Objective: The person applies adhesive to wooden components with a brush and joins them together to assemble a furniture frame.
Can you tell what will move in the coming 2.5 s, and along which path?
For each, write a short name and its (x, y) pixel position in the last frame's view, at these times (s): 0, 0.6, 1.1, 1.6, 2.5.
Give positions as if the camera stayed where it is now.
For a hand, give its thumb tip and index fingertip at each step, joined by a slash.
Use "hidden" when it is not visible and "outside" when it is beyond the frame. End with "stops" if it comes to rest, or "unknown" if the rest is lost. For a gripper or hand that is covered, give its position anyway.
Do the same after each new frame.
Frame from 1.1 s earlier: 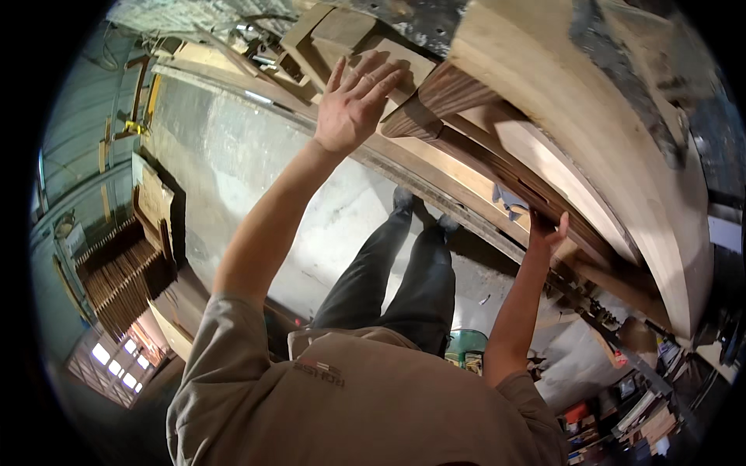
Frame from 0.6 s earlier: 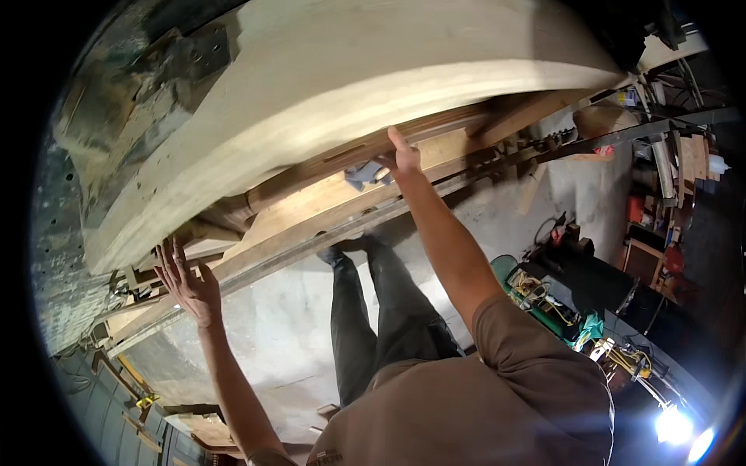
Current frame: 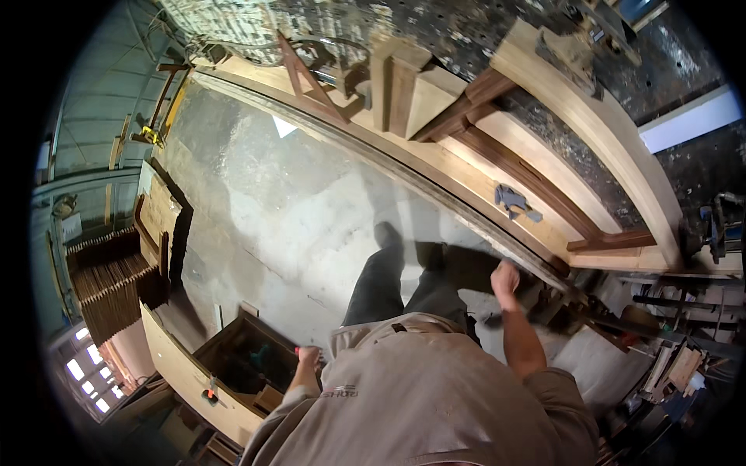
left hand: (319, 347)/(318, 346) (243, 289)/(248, 301) (200, 233)/(203, 240) (183, 215)/(181, 215) unknown
right hand: (498, 266)/(499, 267) (398, 234)/(410, 245) (333, 203)/(344, 211) (229, 100)/(237, 105) (205, 111)/(207, 120)

